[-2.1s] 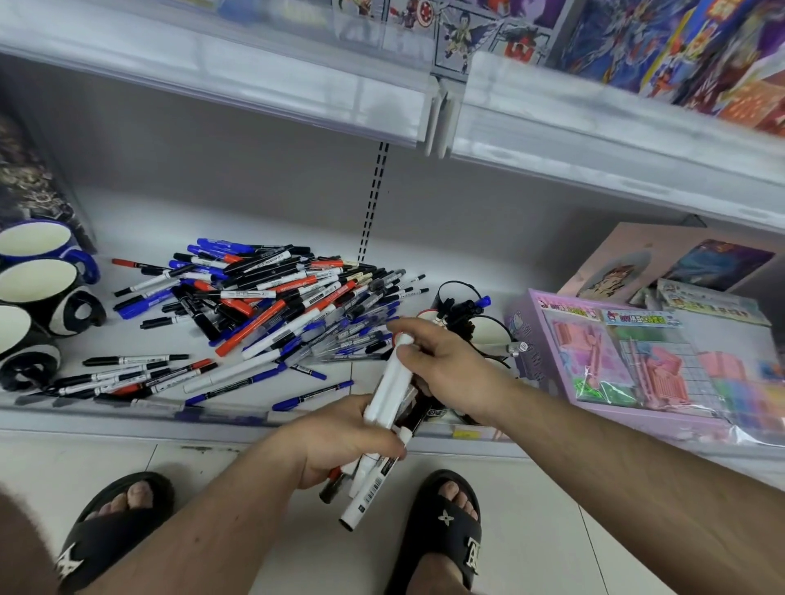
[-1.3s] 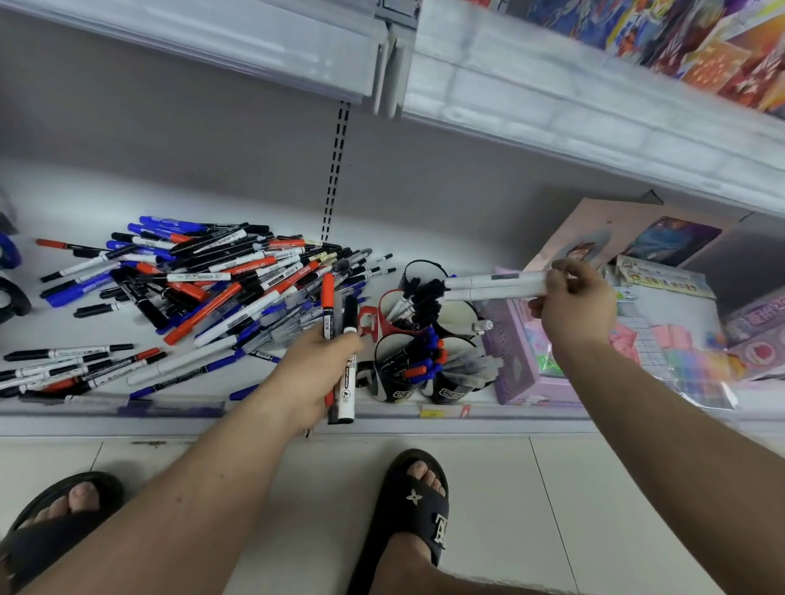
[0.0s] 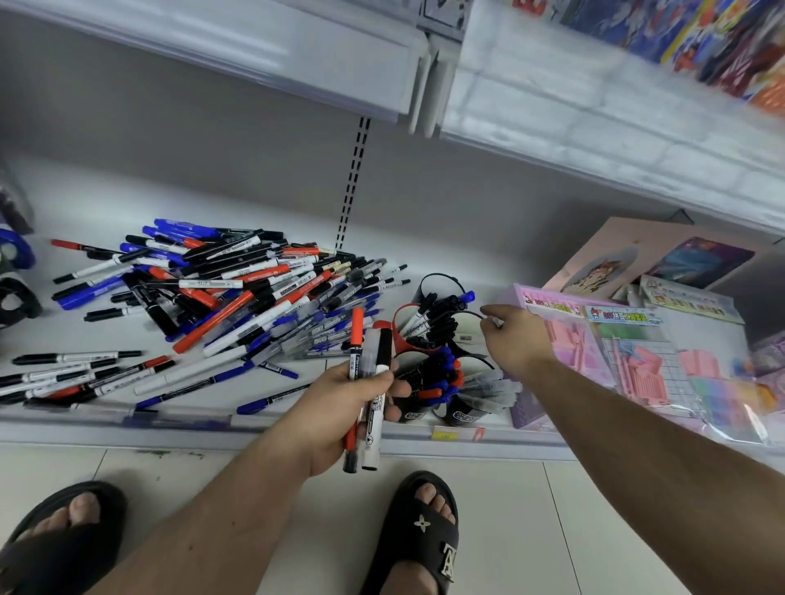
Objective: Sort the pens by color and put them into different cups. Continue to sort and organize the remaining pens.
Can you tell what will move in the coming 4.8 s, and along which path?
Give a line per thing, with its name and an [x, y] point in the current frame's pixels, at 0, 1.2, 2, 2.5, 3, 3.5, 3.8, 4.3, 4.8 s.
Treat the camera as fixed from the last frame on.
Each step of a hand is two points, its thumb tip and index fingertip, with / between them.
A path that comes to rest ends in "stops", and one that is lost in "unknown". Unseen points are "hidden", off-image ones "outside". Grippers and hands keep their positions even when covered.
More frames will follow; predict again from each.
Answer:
pair of white markers: [488, 321] [498, 347] [498, 347] [498, 347] [498, 347] [498, 347] [498, 347] hidden hidden
clear gel pen: [364, 411] [480, 328] [479, 391] hidden hidden hidden hidden hidden hidden
thin red marker: [355, 374] [362, 376] [378, 399] [389, 417] [437, 359] [416, 389] hidden hidden hidden
white marker with black cap: [378, 400] [364, 413] [388, 416] [390, 441] [332, 399] [347, 389] [267, 331] outside outside
left hand: [392, 374]/[401, 368] [381, 386]/[387, 397] [399, 397]/[410, 395] [408, 415]/[419, 418] [339, 370]/[355, 365] [349, 369]/[345, 368] [260, 325]/[249, 316] outside outside
right hand: [489, 318]/[481, 308] [530, 295]/[517, 282] [490, 384]/[489, 393] [409, 363]/[406, 363] [469, 335]/[464, 327] [403, 368]/[399, 358] [297, 304]/[290, 311] outside [48, 287]/[51, 315]

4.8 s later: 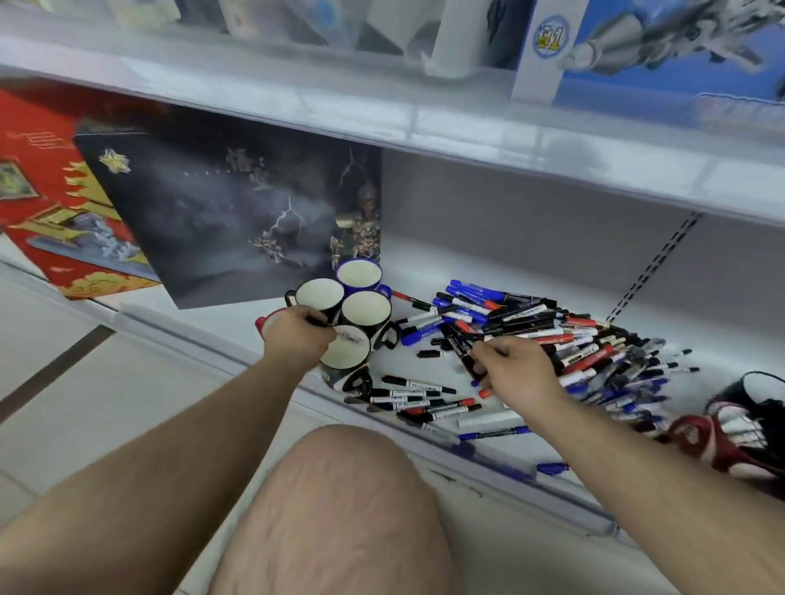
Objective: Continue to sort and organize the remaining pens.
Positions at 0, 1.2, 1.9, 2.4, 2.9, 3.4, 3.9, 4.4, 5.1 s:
white marker with black cap: [336, 331] [334, 354] stops
bunch of thin black and red markers: [415, 401] [415, 401] [415, 401] [437, 404] [434, 399] [436, 395] [448, 309] [455, 328] [477, 320]
thick white marker: hidden hidden hidden hidden [520, 463] [549, 395] [549, 391] [521, 384] [553, 353]
left hand: [331, 335]/[331, 327] [431, 407]/[412, 371] [432, 426]/[419, 382] [430, 430]/[434, 386] [423, 406]/[441, 389] [429, 390]/[441, 385] [461, 309]/[458, 291] [471, 334]/[464, 321] [492, 348]/[491, 337]
right hand: [476, 344]/[472, 363] [531, 432]/[545, 456] [575, 449]/[590, 463] [557, 472]/[603, 485] [536, 439]/[553, 461] [535, 409]/[546, 435] [513, 384]/[503, 400] [497, 363]/[473, 371] [512, 355]/[499, 362]

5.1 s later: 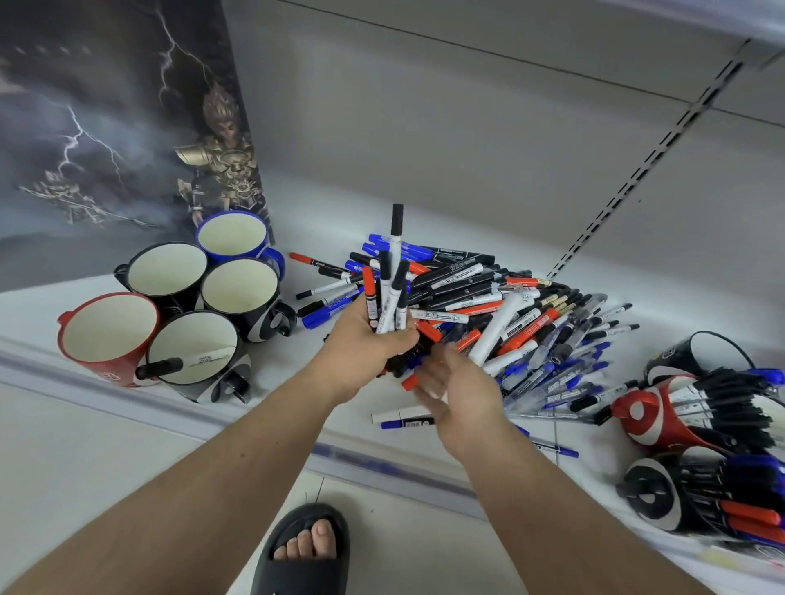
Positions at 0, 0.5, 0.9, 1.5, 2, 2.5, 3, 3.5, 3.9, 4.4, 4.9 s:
bunch of thin black and red markers: [386, 307] [373, 341] [342, 368] [315, 411] [331, 351] [380, 395] [379, 384] [329, 368] [329, 364] [323, 360] [358, 345]
thick white marker: [491, 336] [388, 288] [412, 355] [387, 379] [479, 370] [417, 342] [412, 379] [366, 391] [372, 398] [366, 393] [397, 380]
blue ballpoint pen: hidden hidden hidden hidden [406, 373] [395, 413] [400, 380] [352, 383] [354, 382] [347, 378] [383, 367]
pair of white markers: [405, 413] [405, 413] [405, 413] [405, 413] [405, 413] [405, 413] [405, 413] [405, 413] [411, 418] [406, 420] [488, 356]
blue twin-tip marker: [411, 422] [411, 422] [411, 422] [411, 422] [411, 422] [411, 422] [411, 422] [411, 422] [411, 422] [444, 412] [478, 402]
left hand: [413, 338]/[410, 325] [387, 363]/[392, 345] [327, 392]/[331, 385] [299, 429]/[299, 433] [359, 344]/[350, 337] [421, 376]/[424, 384] [417, 367]/[422, 369] [361, 360]/[354, 355] [365, 366]/[359, 358] [355, 363]/[347, 353] [386, 341]/[384, 334]
right hand: [440, 341]/[425, 350] [379, 314]/[369, 310] [412, 389]/[422, 399] [377, 418]/[383, 430] [422, 395]/[416, 395] [398, 382]/[398, 386] [403, 429]/[416, 380] [463, 447]/[448, 381] [449, 426]/[426, 381] [447, 432]/[428, 391] [452, 368]/[458, 352]

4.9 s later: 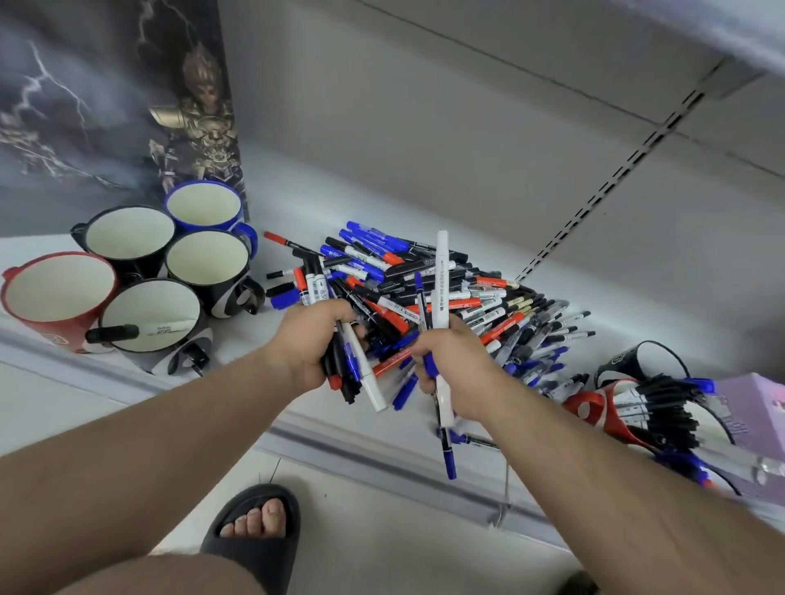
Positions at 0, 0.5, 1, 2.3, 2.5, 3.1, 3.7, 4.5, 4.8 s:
bunch of thin black and red markers: [325, 326] [442, 372] [523, 494] [568, 560] [460, 418] [510, 429] [565, 519] outside outside
thick white marker: [361, 363] [477, 447] [593, 586] outside [537, 478] [559, 446] hidden hidden hidden
blue ballpoint pen: [348, 350] [470, 407] [567, 539] hidden hidden hidden hidden hidden hidden
left hand: [353, 324]/[352, 317] [521, 351]/[516, 373] [636, 461]/[646, 476] [680, 559]/[667, 537] [570, 391]/[532, 372] [614, 422]/[614, 411] [714, 532]/[717, 532] [612, 544]/[592, 550] [643, 545]/[631, 569]
right hand: [416, 355]/[423, 340] [574, 451]/[604, 466] outside [751, 452]/[698, 435] [712, 523]/[722, 530] outside/[748, 590] [784, 525]/outside [717, 526]/[745, 536] outside/[633, 526]

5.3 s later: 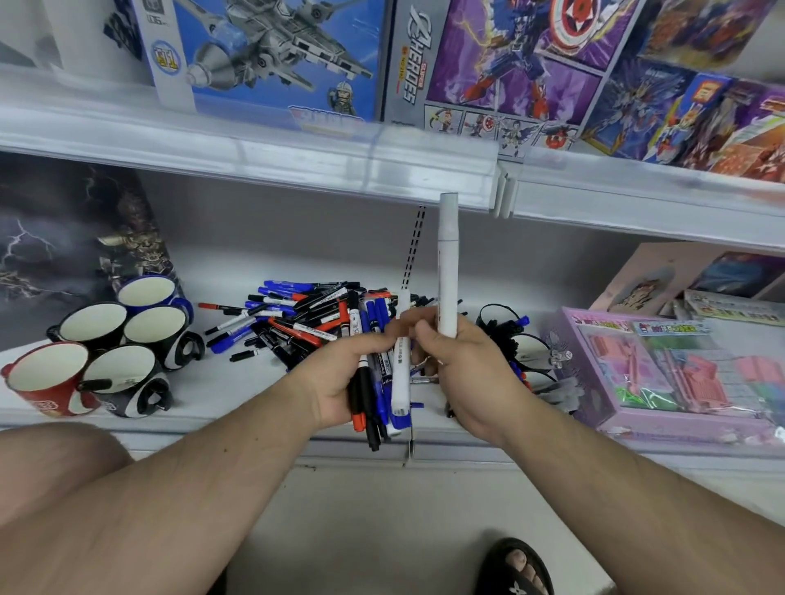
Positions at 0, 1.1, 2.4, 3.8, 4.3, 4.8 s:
bunch of thin black and red markers: [362, 372] [401, 351] [441, 342] [431, 362] [398, 344] [405, 352]
thick white marker: hidden [429, 357] [458, 352] hidden hidden hidden
pair of white markers: [429, 307] [490, 339] [543, 351] hidden hidden [549, 350]
blue twin-tip marker: [384, 368] [434, 349] [466, 342] [460, 380] [505, 272] [444, 342]
left hand: [395, 347]/[415, 343] [445, 329]/[433, 335] [478, 325]/[472, 327] [473, 377]/[491, 351] [435, 302]/[436, 316] [442, 311]/[448, 321]
right hand: [413, 327]/[400, 324] [495, 362]/[501, 386] [527, 348]/[531, 316] [449, 319]/[465, 327] [523, 302]/[542, 308] [441, 362]/[447, 338]

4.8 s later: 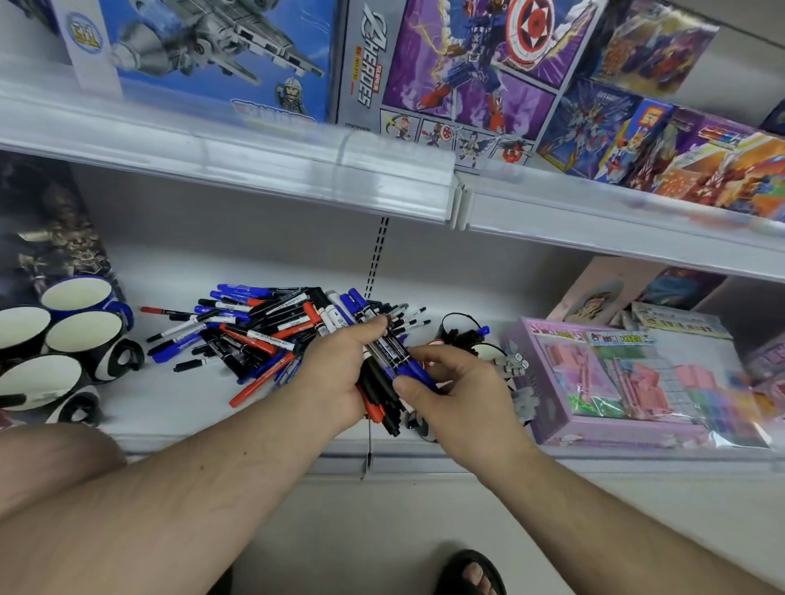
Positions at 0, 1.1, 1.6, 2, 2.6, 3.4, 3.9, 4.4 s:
bunch of thin black and red markers: [358, 366] [346, 357] [345, 355] [358, 350] [356, 358] [387, 361] [438, 362] [384, 357]
thick white marker: hidden [368, 362] [366, 351] [382, 345] [369, 331] [425, 356] [475, 345] [508, 337]
blue ballpoint pen: hidden [371, 358] [369, 358] [379, 359] [378, 366] [408, 376] [454, 377] [405, 365]
blue twin-tip marker: [399, 356] [462, 384] [450, 400] hidden hidden hidden hidden hidden
left hand: [398, 323]/[404, 334] [381, 346]/[380, 342] [381, 345]/[382, 340] [398, 334]/[403, 324] [386, 320]/[393, 316] [430, 344]/[433, 349] [451, 383]/[450, 351] [422, 324]/[417, 338]
right hand: [395, 377]/[402, 352] [500, 380]/[506, 389] [451, 381]/[454, 388] [437, 380]/[444, 373] [389, 364]/[398, 389] [439, 392]/[422, 403] [471, 350]/[461, 336] [542, 320]/[541, 311]

